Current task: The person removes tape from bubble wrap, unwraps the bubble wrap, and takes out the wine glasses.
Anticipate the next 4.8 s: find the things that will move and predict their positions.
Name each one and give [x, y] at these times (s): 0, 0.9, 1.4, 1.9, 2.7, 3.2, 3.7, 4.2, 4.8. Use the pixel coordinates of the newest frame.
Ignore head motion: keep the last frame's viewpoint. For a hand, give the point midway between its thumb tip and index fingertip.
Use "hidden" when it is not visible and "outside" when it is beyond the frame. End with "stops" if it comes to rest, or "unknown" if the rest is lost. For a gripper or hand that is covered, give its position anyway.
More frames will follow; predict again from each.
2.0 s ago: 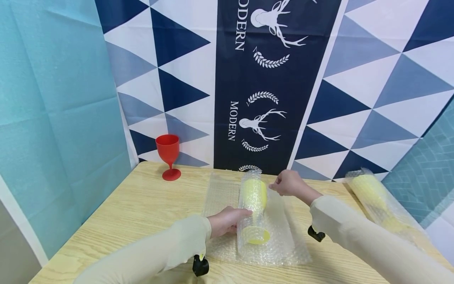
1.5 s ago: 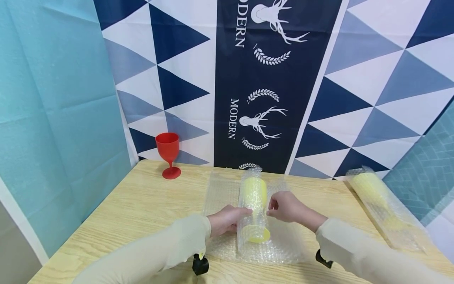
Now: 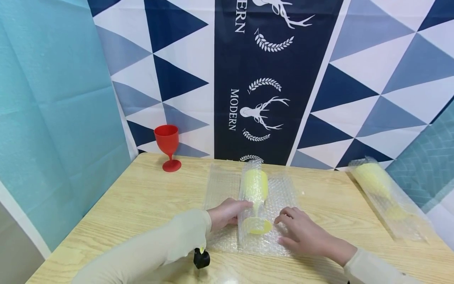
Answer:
yellow plastic wine glass: [255, 197] [267, 197] stops
clear bubble wrap sheet: [265, 208] [268, 209] [266, 210] [263, 211] [259, 211] [255, 210] stops
left hand: [258, 206] [254, 203] [250, 201] [268, 203] [254, 226] [242, 222] [235, 228] [235, 227] [246, 212]

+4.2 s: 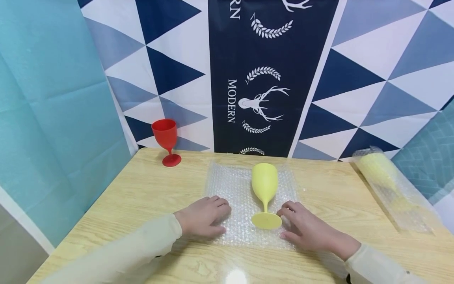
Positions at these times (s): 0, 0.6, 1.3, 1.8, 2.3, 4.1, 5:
left hand: [235, 221] [245, 207] [265, 173] [271, 159] [269, 159] [280, 170] [276, 171]

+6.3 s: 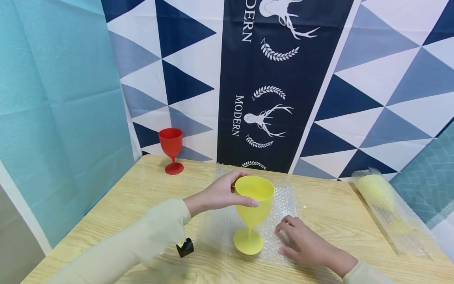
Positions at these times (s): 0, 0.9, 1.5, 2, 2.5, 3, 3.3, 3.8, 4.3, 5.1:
yellow plastic wine glass: [253, 210] [220, 170] [204, 146] [198, 146] [197, 151] stops
left hand: [262, 189] [227, 149] [210, 130] [203, 131] [203, 137] [204, 139] [204, 138] [205, 140] [246, 179] [242, 238]

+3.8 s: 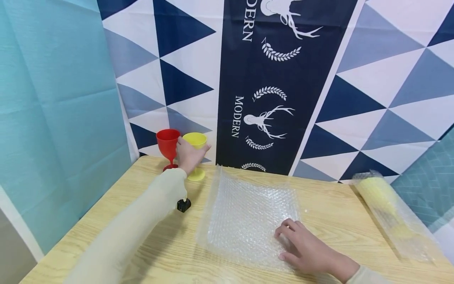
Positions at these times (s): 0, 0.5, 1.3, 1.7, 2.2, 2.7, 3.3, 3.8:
left hand: [204, 142] [246, 182] [242, 243] [233, 243] [227, 240] stops
right hand: [283, 247] [283, 246] [283, 246] [284, 246] [283, 245] [286, 245] [299, 231] [337, 211]

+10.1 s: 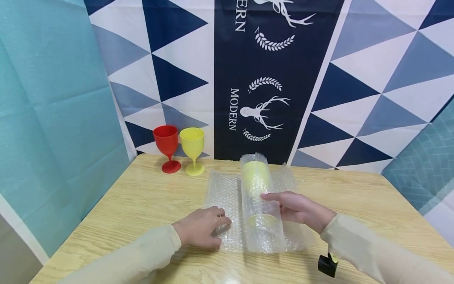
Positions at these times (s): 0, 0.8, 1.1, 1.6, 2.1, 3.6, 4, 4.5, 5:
left hand: [232, 233] [246, 211] [259, 210] [262, 210] [261, 208] [266, 207] [267, 208] [269, 211] [269, 212]
right hand: [270, 197] [269, 203] [271, 203] [271, 203] [274, 194] [255, 174] [257, 171] stops

